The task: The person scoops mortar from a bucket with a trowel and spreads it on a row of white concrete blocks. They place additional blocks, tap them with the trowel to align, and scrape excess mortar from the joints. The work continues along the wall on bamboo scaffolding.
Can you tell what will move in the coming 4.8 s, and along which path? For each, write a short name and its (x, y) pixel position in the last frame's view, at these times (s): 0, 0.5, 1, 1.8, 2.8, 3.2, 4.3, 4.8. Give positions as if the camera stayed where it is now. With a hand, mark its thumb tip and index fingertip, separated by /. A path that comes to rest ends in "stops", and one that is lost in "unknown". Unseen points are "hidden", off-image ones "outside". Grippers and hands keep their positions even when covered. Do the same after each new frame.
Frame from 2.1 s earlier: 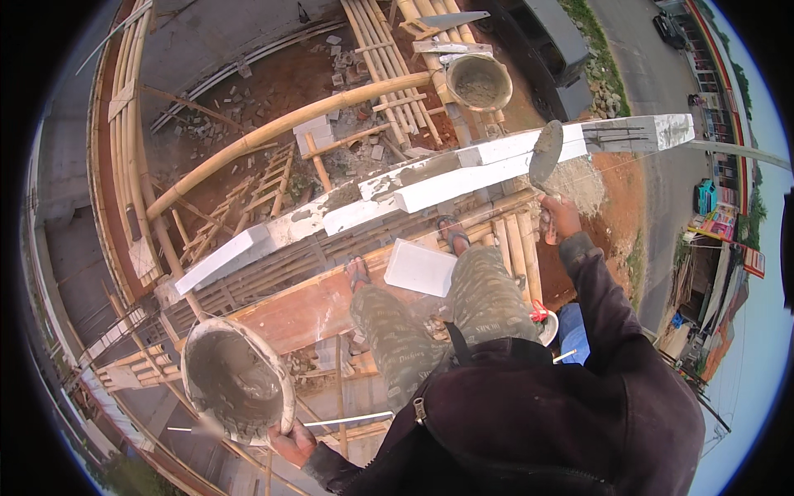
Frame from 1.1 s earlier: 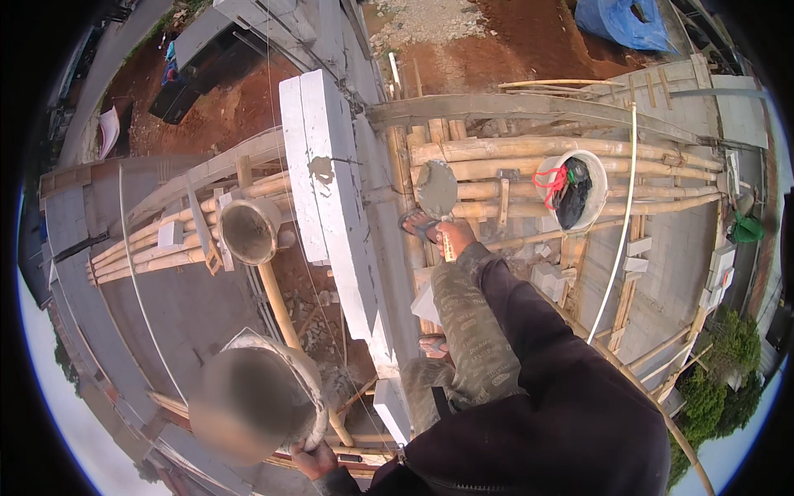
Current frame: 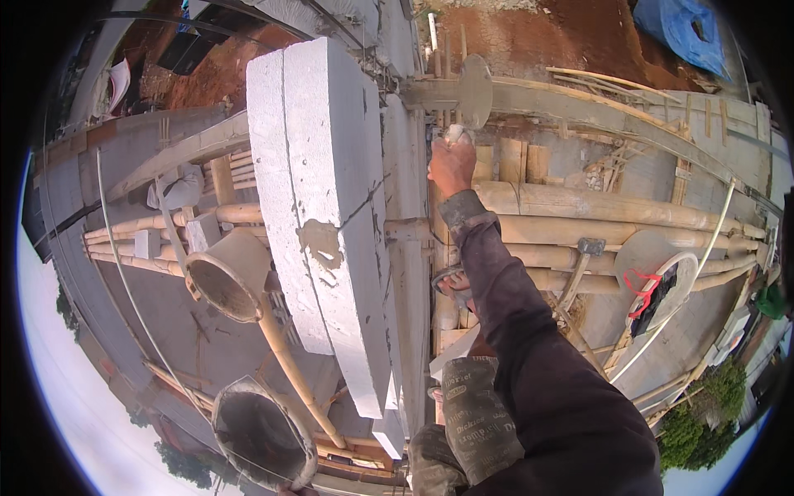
white mortar bucket with crusted rim: (263, 434) (266, 461) outside (523, 418) (513, 423) (484, 439) (484, 431) (478, 346)
wooden-handled trowel: (473, 99) (577, 250) (663, 396) (512, 404) (512, 398) (569, 346) (528, 367) (510, 343)
left hand: (284, 479)/(282, 468) outside outside (454, 463)/(449, 427) (450, 452)/(444, 417) (475, 464)/(457, 449) (453, 459)/(446, 431) (429, 403)/(422, 368)
right hand: (436, 147)/(445, 145) (551, 311)/(560, 299) (598, 438)/(603, 429) (543, 433)/(561, 416) (530, 430)/(549, 403) (567, 363)/(587, 347) (542, 379)/(556, 362) (539, 408)/(552, 389)

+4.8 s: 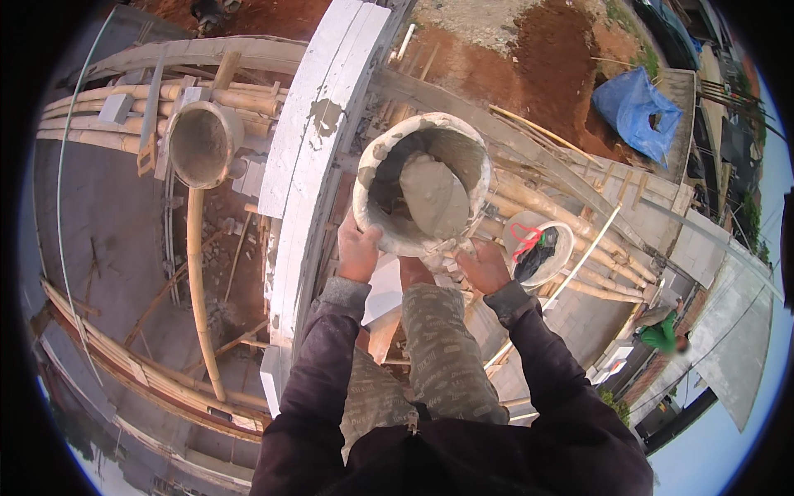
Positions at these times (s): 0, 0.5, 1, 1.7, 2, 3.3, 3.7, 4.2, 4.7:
white mortar bucket with crusted rim: (422, 185) (415, 164) (397, 210) (377, 221) (387, 191) (416, 183) (396, 192) (413, 198) (420, 201)
wooden-handled trowel: (437, 201) (436, 165) (342, 10) (312, 88) (385, 168) (304, 109) (359, 190) (406, 215) (400, 205)
left hand: (377, 230)/(376, 204) (384, 205)/(379, 183) (377, 251)/(370, 230) (370, 257)/(363, 238) (366, 235)/(362, 219) (384, 231)/(379, 212) (373, 233)/(372, 220) (373, 240)/(371, 206) (362, 249)/(365, 204)
right hand: (454, 252)/(461, 251) (455, 210)/(460, 201) (341, 41)/(346, 49) (313, 117)/(317, 121) (410, 204)/(415, 197) (309, 139)/(312, 147) (387, 222)/(388, 223) (443, 221)/(443, 208) (418, 229)/(431, 234)

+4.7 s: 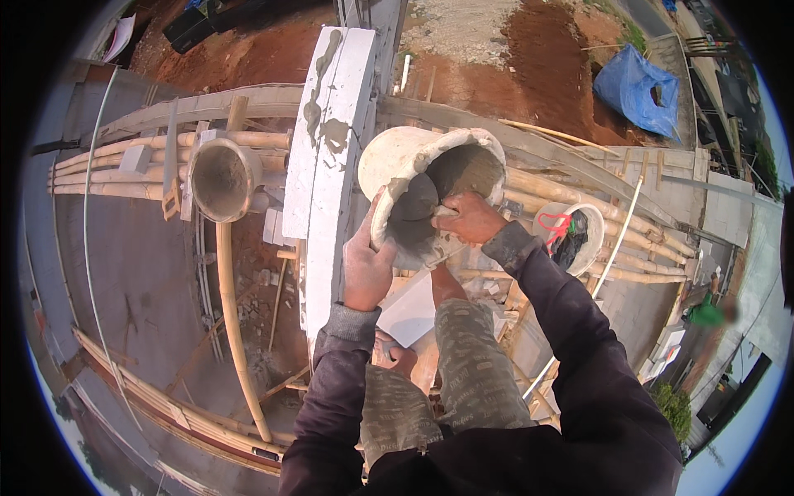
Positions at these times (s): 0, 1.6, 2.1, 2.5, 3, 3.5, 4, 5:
white mortar bucket with crusted rim: (434, 188) (398, 232) (393, 238) (391, 228) (393, 233) (384, 290) (383, 312) (391, 250)
wooden-handled trowel: (417, 201) (346, 152) (360, 205) (400, 225) (385, 240) (341, 191) (329, 241) (355, 136)
left hand: (384, 245)/(380, 200) (391, 277)/(387, 266) (389, 282)/(383, 266) (379, 268)/(369, 240) (364, 279)/(359, 255) (381, 320)/(373, 302) (380, 343)/(372, 328) (379, 293)/(374, 275)
right hand: (439, 220)/(454, 226) (343, 159)/(348, 170) (381, 234)/(388, 240) (431, 214)/(431, 205) (414, 262)/(425, 251) (348, 214)/(350, 227) (337, 260)/(342, 272) (364, 160)/(366, 175)

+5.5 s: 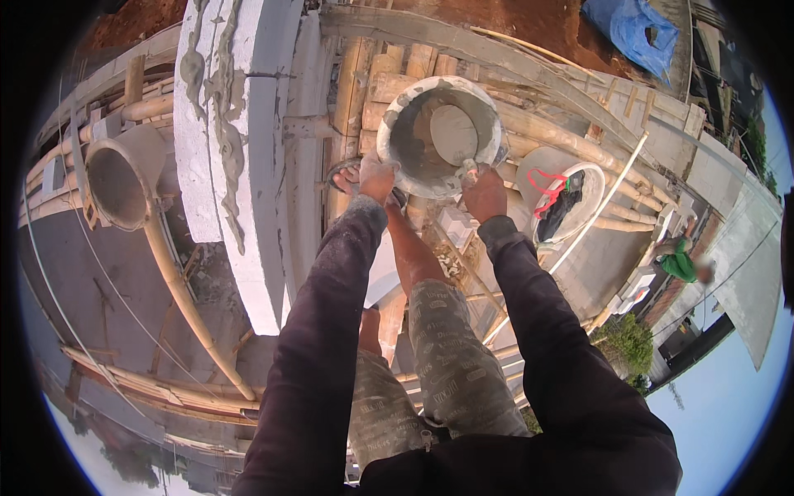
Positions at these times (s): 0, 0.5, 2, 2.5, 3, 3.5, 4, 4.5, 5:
wooden-handled trowel: (455, 139) (432, 143) hidden hidden hidden (438, 147) stops
long white concrete block: (288, 378) (288, 378) (290, 359) (287, 401) outside hidden (333, 491) (60, 344) (167, 131)
left hand: (398, 168)/(395, 150) (374, 283)/(370, 271) (502, 321)/(500, 319) (494, 331)/(493, 329) (314, 463)/(305, 475) outside outside unknown
right hand: (464, 180)/(476, 173) (451, 166)/(454, 160) (288, 355)/(277, 370) (284, 420)/(281, 420) outside unknown

